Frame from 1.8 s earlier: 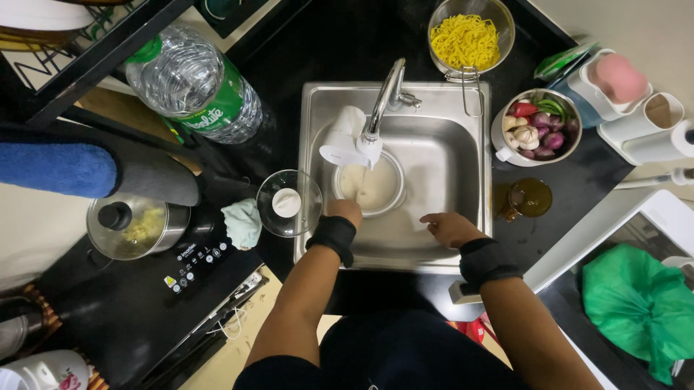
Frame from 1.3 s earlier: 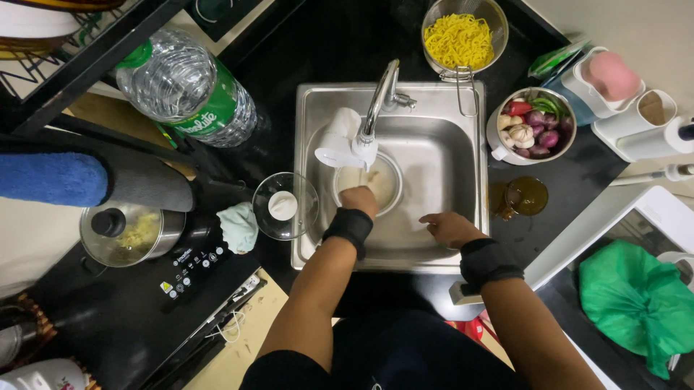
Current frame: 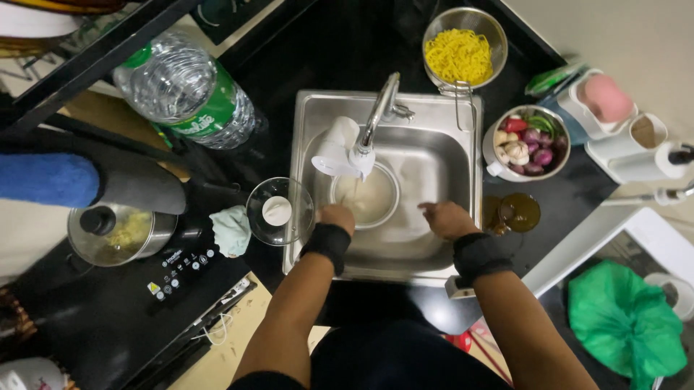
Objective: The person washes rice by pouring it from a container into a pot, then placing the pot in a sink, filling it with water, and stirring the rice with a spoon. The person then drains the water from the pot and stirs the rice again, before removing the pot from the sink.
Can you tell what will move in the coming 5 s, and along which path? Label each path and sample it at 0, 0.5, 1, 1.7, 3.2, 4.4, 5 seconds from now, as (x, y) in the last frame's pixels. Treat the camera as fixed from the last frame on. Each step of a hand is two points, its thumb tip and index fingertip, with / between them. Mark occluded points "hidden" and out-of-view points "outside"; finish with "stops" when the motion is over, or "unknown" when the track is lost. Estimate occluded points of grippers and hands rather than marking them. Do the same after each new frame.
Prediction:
gold spoon: (344, 198) (346, 197) (333, 196) (347, 220) (353, 200) (357, 193) (384, 210)
chrome faucet handle: (403, 113) (401, 109) (390, 100) (396, 109) (416, 117) stops
left hand: (344, 214)/(341, 219) (339, 216)/(336, 216) (335, 218)/(332, 217) (335, 234)/(333, 235) (347, 217)/(346, 220) (355, 213)/(351, 214) (374, 221)/(372, 227)
right hand: (423, 213)/(419, 206) (402, 121)/(408, 106) (396, 105)/(396, 106) (397, 112)/(406, 115) (421, 253)/(418, 240) (433, 260)/(428, 243) (430, 264)/(424, 248)

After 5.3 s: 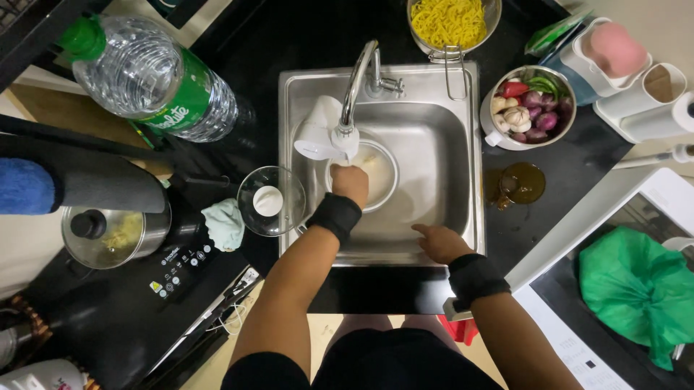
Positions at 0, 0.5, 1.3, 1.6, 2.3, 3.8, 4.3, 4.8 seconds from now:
gold spoon: (364, 165) (367, 173) (371, 188) (369, 200) (339, 168) (347, 192) (346, 160) (364, 174)
left hand: (356, 181)/(356, 185) (343, 177)/(342, 180) (357, 204)/(356, 207) (357, 211)/(356, 215) (339, 184)/(338, 185) (334, 209)/(331, 211) (347, 177)/(346, 181) (353, 186)/(351, 191)
right hand: (421, 241)/(415, 225) (416, 240)/(412, 227) (419, 243)/(413, 230) (421, 244)/(416, 231) (414, 249)/(413, 233) (416, 253)/(417, 242) (419, 252)/(420, 244) (421, 251)/(420, 251)

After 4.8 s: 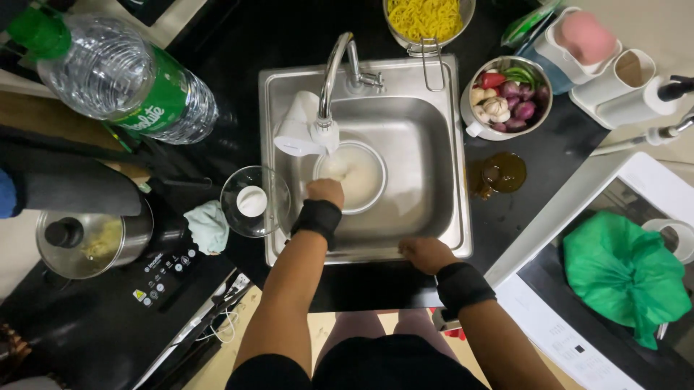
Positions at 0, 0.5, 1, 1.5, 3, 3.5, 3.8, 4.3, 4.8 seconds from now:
gold spoon: (344, 175) (336, 193) (361, 186) (340, 174) (434, 170) (499, 124) (504, 126) (496, 128) (496, 128)
left hand: (333, 189)/(332, 194) (316, 202)/(314, 205) (346, 194)/(345, 198) (328, 188)/(327, 193) (404, 220)/(397, 199) (476, 160)/(471, 152) (479, 148)/(473, 141) (320, 201)/(314, 196) (309, 191)/(306, 192)
right hand: (404, 250)/(403, 249) (402, 251)/(404, 249) (402, 252)/(404, 247) (402, 252)/(403, 248) (458, 246)/(452, 241) (502, 272)/(497, 262) (501, 270)/(495, 262) (424, 202)/(424, 199) (382, 171)/(383, 162)

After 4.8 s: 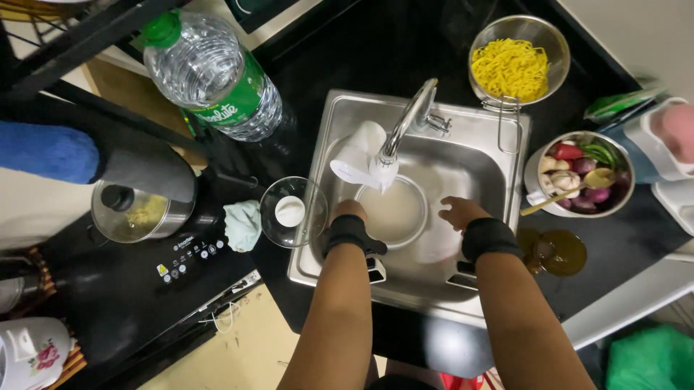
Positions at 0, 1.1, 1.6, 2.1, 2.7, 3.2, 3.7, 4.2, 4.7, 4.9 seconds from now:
metal rice pot: (390, 211) (400, 227) (418, 236) (423, 263) (421, 268) (415, 276) (409, 279) stops
left hand: (358, 211)/(354, 211) (362, 219)/(356, 201) (374, 238)/(368, 214) (375, 277)/(368, 247) (374, 286)/(369, 261) (367, 293)/(364, 278) (365, 296)/(361, 281) (365, 278)/(362, 270) (362, 289)/(363, 285) (363, 288)/(363, 283)
right hand: (441, 213)/(442, 203) (436, 235)/(442, 235) (458, 254)/(466, 252) (468, 282)/(469, 277) (462, 283)/(474, 269) (453, 294)/(461, 285) (448, 292)/(456, 283) (445, 293)/(450, 280) (448, 289)/(453, 272) (450, 293)/(444, 283)

